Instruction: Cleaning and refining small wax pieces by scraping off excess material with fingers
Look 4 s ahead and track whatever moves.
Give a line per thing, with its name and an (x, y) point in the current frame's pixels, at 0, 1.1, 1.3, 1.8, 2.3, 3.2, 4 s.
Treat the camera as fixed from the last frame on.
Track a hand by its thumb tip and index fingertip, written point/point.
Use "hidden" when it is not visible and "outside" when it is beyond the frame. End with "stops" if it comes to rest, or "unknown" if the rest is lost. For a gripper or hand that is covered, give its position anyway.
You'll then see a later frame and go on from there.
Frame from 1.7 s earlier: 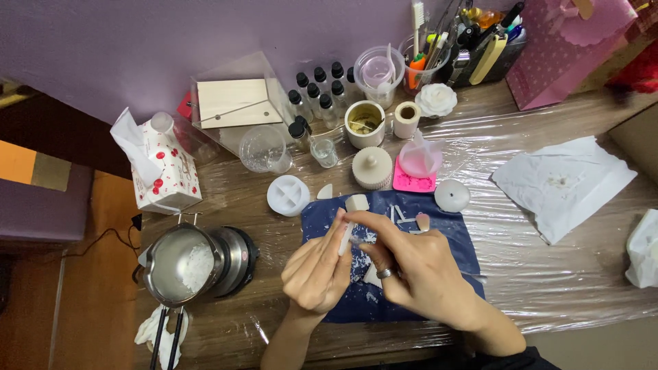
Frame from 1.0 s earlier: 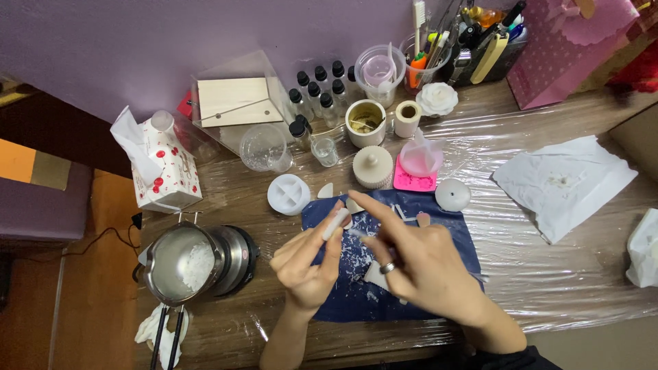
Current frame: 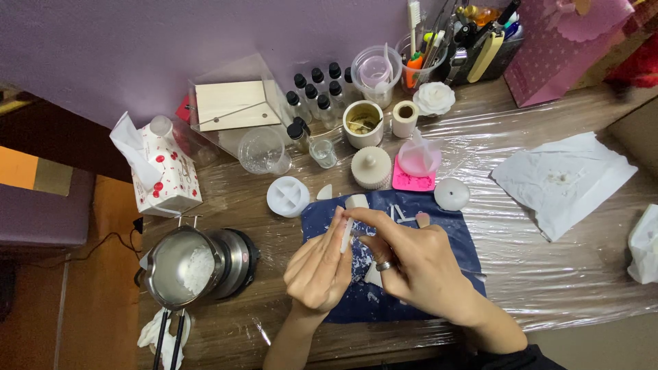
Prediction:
left hand: (348, 237)/(343, 222) (344, 238)/(342, 219) (344, 236)/(339, 220) (348, 241)/(341, 225) (340, 238)/(336, 223) (341, 247)/(343, 226) (352, 251)/(348, 234)
right hand: (398, 267)/(353, 216) (367, 252)/(354, 206) (367, 251)/(349, 211) (370, 242)/(348, 216) (398, 248)/(354, 197) (365, 261)/(350, 213) (402, 262)/(356, 221)

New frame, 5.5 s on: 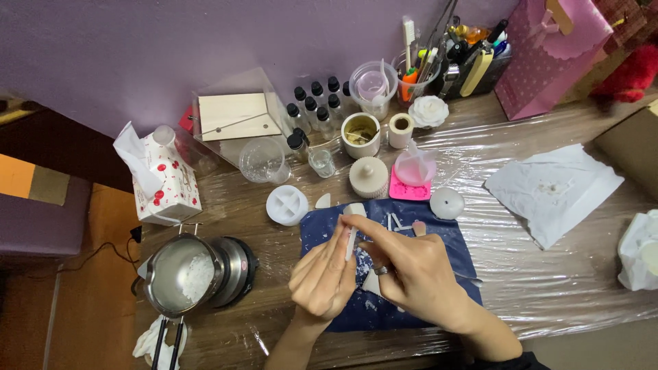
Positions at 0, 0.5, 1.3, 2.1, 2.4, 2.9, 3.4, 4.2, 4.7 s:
small white wax slab: (352, 243) (352, 242) (341, 240) (335, 252) (341, 238) (350, 249) (316, 248) (341, 253) (343, 266)
thin metal carving tool: (419, 263) (423, 259) (420, 261) (414, 263) (413, 255) (411, 259) (423, 250) (404, 264) (400, 269)
left hand: (349, 248)/(346, 231) (350, 247)/(346, 231) (340, 245)/(349, 235) (328, 256)/(344, 257) (341, 239)/(343, 227) (349, 254)/(343, 235) (315, 253)/(328, 248) (331, 251)/(338, 238) (335, 263)/(344, 252)
right hand: (396, 269)/(350, 222) (402, 269)/(353, 219) (373, 255)/(360, 220) (368, 266)/(354, 258) (366, 242)/(349, 220) (396, 274)/(349, 228) (384, 235)/(371, 201) (361, 273)/(340, 224) (365, 285)/(337, 243)

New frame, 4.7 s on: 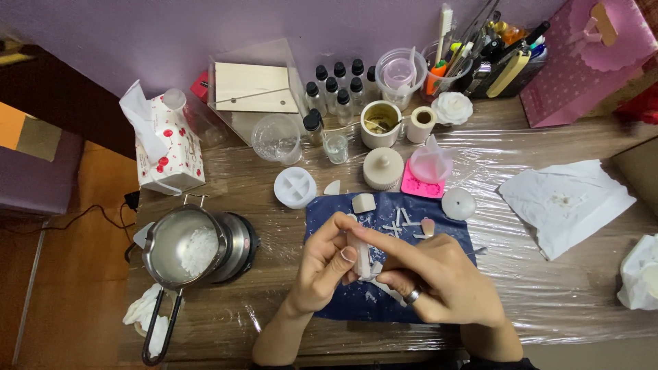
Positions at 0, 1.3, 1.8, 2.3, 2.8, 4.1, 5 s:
small white wax slab: (360, 254) (356, 232) (350, 231) (334, 227) (356, 233) (364, 255) (367, 257)
left hand: (354, 250)/(361, 240) (352, 239)/(351, 230) (352, 246)/(346, 233) (335, 224)/(330, 222) (356, 250)/(352, 230) (369, 271)/(367, 260) (377, 280)/(374, 264)
right hand: (383, 276)/(360, 230) (382, 253)/(369, 205) (374, 251)/(367, 231) (380, 240)/(367, 229) (378, 249)/(367, 215) (387, 252)/(365, 235) (403, 262)/(367, 238)

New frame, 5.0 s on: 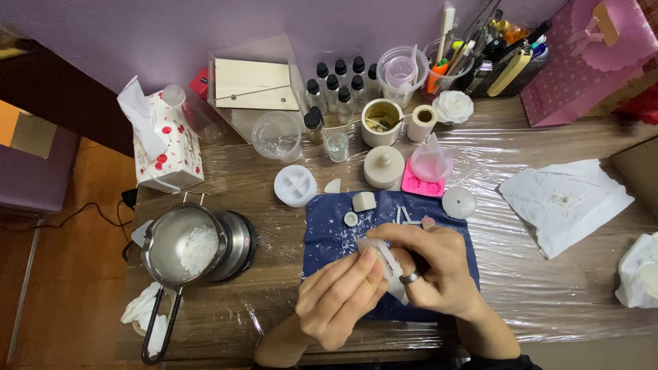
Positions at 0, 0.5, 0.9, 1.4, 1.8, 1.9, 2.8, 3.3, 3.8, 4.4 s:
small white wax slab: (374, 256) (375, 255) (378, 251) (376, 244) (370, 240) (363, 232) (348, 222) (355, 215) (362, 220) (371, 223)
thin metal carving tool: (424, 267) (426, 266) (428, 257) (433, 248) (455, 232) (458, 229) (425, 274) (422, 266) (432, 264) (432, 263)
thin white wax sliver: (391, 260) (392, 257) (395, 248) (397, 240) (411, 206) (413, 204) (427, 202) stops
left hand: (384, 279)/(381, 263) (386, 276)/(381, 265) (385, 269)/(377, 254) (385, 266)/(367, 216) (380, 262)/(373, 213) (376, 252)/(367, 205) (350, 229)/(345, 223) (351, 228)/(364, 191) (358, 230)/(372, 195) (364, 237)/(378, 206)
right hand: (409, 261)/(373, 236) (410, 265)/(375, 236) (401, 247)/(380, 226) (395, 236)/(379, 227) (411, 220)/(388, 210) (415, 212)/(391, 200) (398, 270)/(371, 243) (400, 265)/(383, 243) (387, 247)/(387, 206) (384, 258)/(379, 230)

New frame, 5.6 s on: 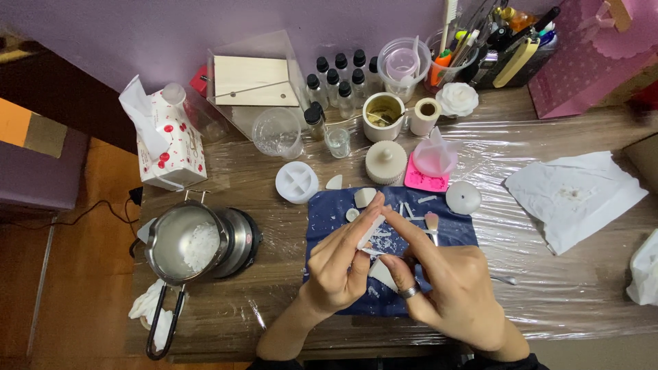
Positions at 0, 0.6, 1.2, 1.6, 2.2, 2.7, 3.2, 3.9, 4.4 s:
thin metal carving tool: (438, 266) (447, 271) (455, 263) (435, 266) (447, 268) (448, 274) (454, 258) (442, 267) (449, 261)
right hand: (390, 260)/(388, 216) (398, 259)/(387, 222) (431, 272)/(386, 220) (386, 258)/(381, 210) (392, 254)/(386, 216) (396, 261)/(387, 222) (428, 264)/(382, 213) (395, 253)/(384, 211) (402, 244)/(381, 212)

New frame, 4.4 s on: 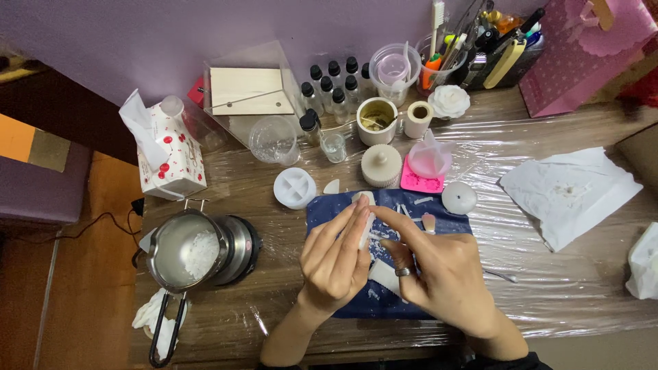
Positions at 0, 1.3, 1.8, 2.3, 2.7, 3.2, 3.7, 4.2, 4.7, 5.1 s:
thin metal carving tool: (442, 258) (434, 263) (436, 259) (442, 253) (429, 260) (437, 262) (438, 258) (441, 256) (448, 252) (451, 246)
left hand: (364, 243)/(366, 210) (357, 245)/(363, 207) (362, 246)/(364, 210) (362, 246)/(365, 211) (356, 242)/(359, 201) (352, 237)/(366, 207) (363, 239)/(365, 210) (364, 248)/(366, 212) (368, 248)/(367, 214) (355, 235)/(366, 209)
right hand: (397, 243)/(375, 212) (384, 250)/(376, 209) (392, 245)/(376, 210) (416, 261)/(376, 212) (386, 249)/(372, 202) (387, 248)/(378, 206) (394, 245)/(373, 209) (407, 248)/(374, 212) (419, 257)/(377, 212) (428, 259)/(386, 199)

